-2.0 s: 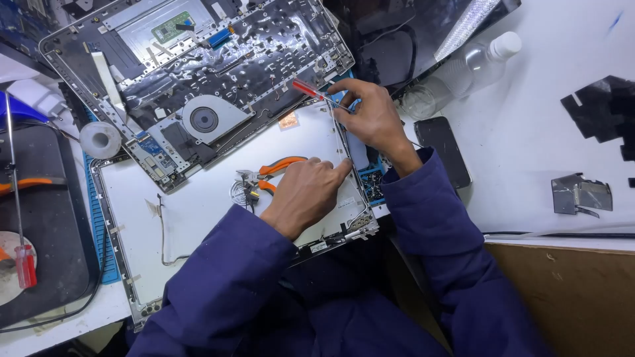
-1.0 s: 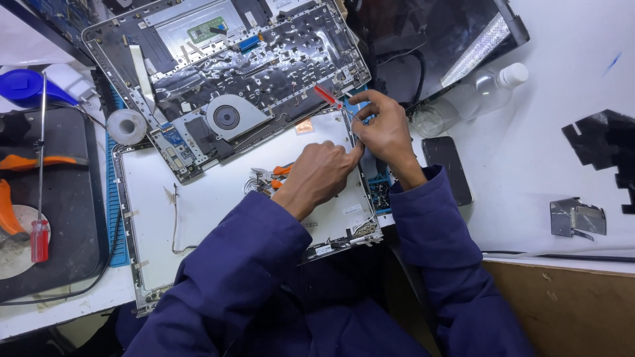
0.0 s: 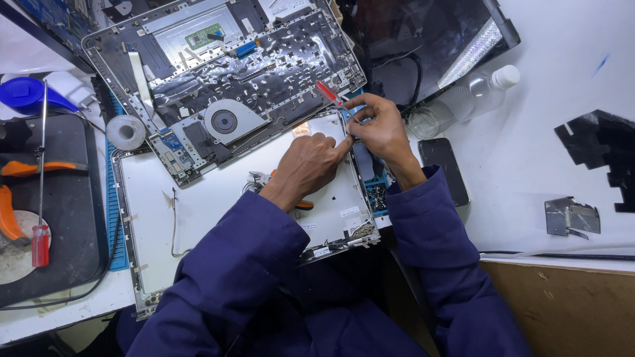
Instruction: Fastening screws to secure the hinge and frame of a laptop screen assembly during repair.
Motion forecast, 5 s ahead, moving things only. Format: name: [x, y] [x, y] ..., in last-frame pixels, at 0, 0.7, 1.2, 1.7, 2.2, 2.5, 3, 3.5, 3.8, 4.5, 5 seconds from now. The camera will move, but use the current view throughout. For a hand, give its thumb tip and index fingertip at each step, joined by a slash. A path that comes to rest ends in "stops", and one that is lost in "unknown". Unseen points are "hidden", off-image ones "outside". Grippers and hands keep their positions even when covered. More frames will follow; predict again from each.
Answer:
red-handled screwdriver: [338, 102] [338, 103] [337, 105] [337, 105] [336, 107] [337, 106] [335, 107] [335, 116] [338, 124] [342, 132] [341, 136]
thin black and white antenna cable: [355, 167] [350, 170] [338, 176] [352, 170] [349, 169] [342, 169] [335, 171] [356, 171] [357, 171] [359, 175] [360, 175]
left hand: [330, 156]/[347, 137] [344, 150]/[338, 148] [329, 141]/[328, 139] [332, 147]/[346, 129] [328, 140]/[343, 126] [321, 143]/[329, 135] [321, 126]/[326, 118] [337, 139]/[336, 124] [329, 140]/[324, 139] [370, 252]/[364, 234] [375, 244]/[364, 237]
right hand: [353, 127]/[342, 106] [351, 127]/[343, 107] [355, 126]/[346, 111] [350, 125]/[345, 112] [349, 125]/[345, 110] [353, 125]/[346, 111] [349, 129]/[342, 112] [351, 132]/[343, 114] [354, 139]/[343, 121] [351, 142]/[345, 129] [350, 145]/[345, 128]

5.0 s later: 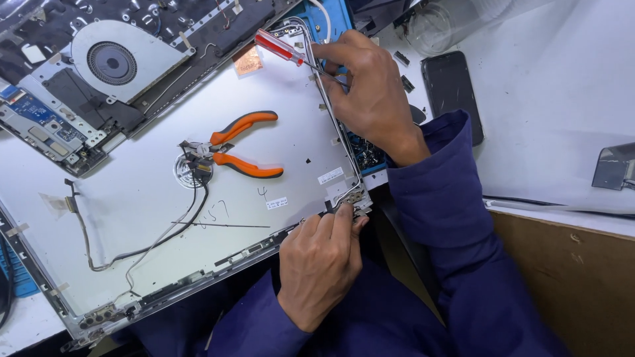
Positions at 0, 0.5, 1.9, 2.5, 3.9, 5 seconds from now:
red-handled screwdriver: [305, 62] [311, 62] [378, 235] [380, 236] [376, 240] [369, 229]
thin black and white antenna cable: [336, 124] [338, 121] [336, 109] stops
left hand: [361, 218]/[347, 206] [363, 219]/[351, 196] [346, 257]/[343, 239] [329, 220]/[337, 200] [346, 224]/[350, 203] [321, 284]/[333, 245]
right hand: [319, 75]/[308, 48] [324, 77]/[317, 42] [391, 204]/[358, 203] [388, 203]/[355, 204] [373, 213]/[358, 203] [387, 212]/[351, 206]

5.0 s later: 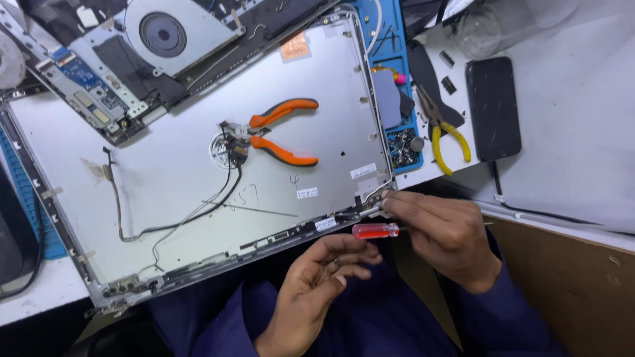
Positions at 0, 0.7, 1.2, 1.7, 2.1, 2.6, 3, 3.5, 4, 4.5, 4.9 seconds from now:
red-handled screwdriver: [400, 230] [399, 238] [478, 233] [435, 275] [411, 277] [409, 284] [447, 213] [404, 198] [386, 182] stops
tiny screw: hidden [329, 265] [360, 272] [382, 250] [396, 248] [399, 247] hidden hidden hidden hidden hidden
left hand: [349, 280]/[363, 242] [330, 266]/[326, 259] [361, 268]/[360, 270] [379, 252]/[361, 249] [397, 257]/[382, 262] [392, 250]/[382, 253] [390, 220]/[375, 202] [372, 202]/[369, 203] [379, 206]/[369, 196] stops
right hand: [420, 214]/[384, 205] [397, 221]/[389, 195] [445, 218]/[448, 212] [408, 254]/[406, 242] [404, 253]/[401, 247] [400, 257]/[405, 246] [436, 189]/[440, 184] [397, 193]/[397, 185] [390, 190]/[390, 182] stops

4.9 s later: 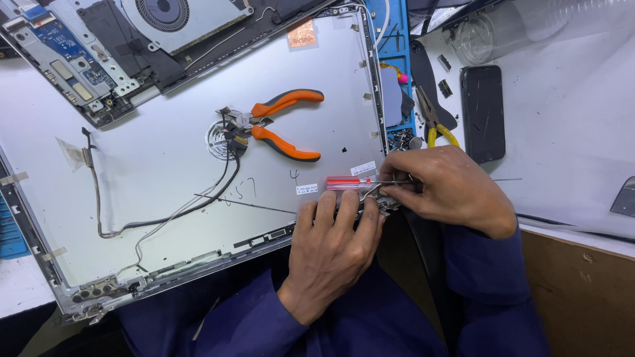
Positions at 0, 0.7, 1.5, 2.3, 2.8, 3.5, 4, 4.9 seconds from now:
red-handled screwdriver: [380, 181] [382, 178] [608, 275] [566, 243] [542, 236] [539, 259] [545, 269] [545, 277]
right hand: [385, 192]/[390, 183] [387, 188]/[386, 179] [559, 248]/[542, 241] [519, 219]/[534, 224] [499, 218]/[490, 214] [556, 276]/[574, 246] [581, 275]/outside [532, 262]/outside

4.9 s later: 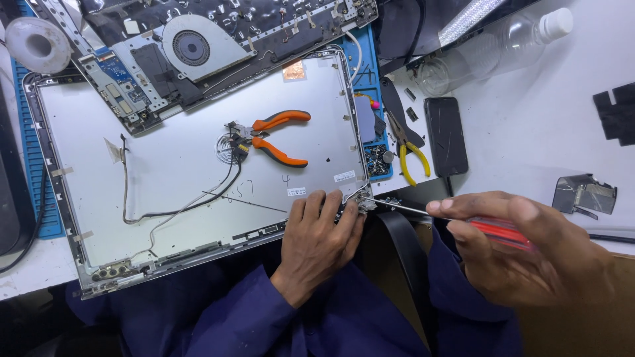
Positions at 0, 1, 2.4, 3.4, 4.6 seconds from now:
red-handled screwdriver: [459, 220] [447, 221] [457, 225] [464, 224] [477, 212]
left hand: [361, 214]/[351, 202] [363, 210]/[357, 203] [346, 195]/[344, 210] [351, 193]/[348, 203] [347, 205]/[360, 195]
right hand: [459, 219]/[521, 201] [462, 243]/[491, 224] [485, 237]/[488, 225] [503, 250]/[484, 194] [493, 225]/[503, 216]

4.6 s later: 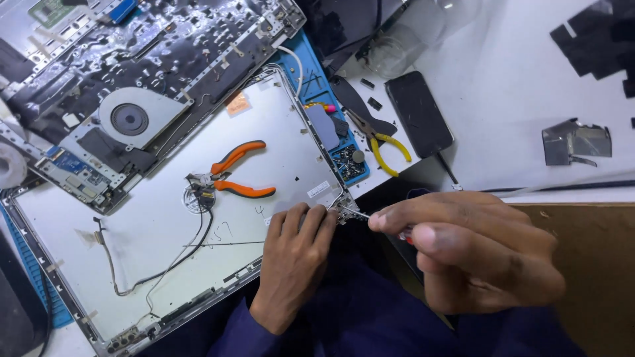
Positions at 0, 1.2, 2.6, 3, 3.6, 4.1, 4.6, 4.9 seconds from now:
red-handled screwdriver: [402, 233] [436, 232] [416, 218] [399, 211] [401, 211] [413, 232] [496, 225] [479, 235]
left hand: [323, 224]/[333, 210] [332, 227]/[339, 210] [327, 267]/[325, 253] [324, 265]/[318, 255] [327, 260]/[327, 264] [303, 244]/[307, 244] [306, 226]/[313, 225] [315, 264]/[316, 263]
right hand: [425, 242]/[424, 236] [404, 262]/[415, 245] [438, 210]/[448, 184] [406, 198]/[410, 164] [400, 196]/[415, 177] [422, 208]/[431, 190] [519, 220]/[530, 195] [516, 246]/[518, 276]

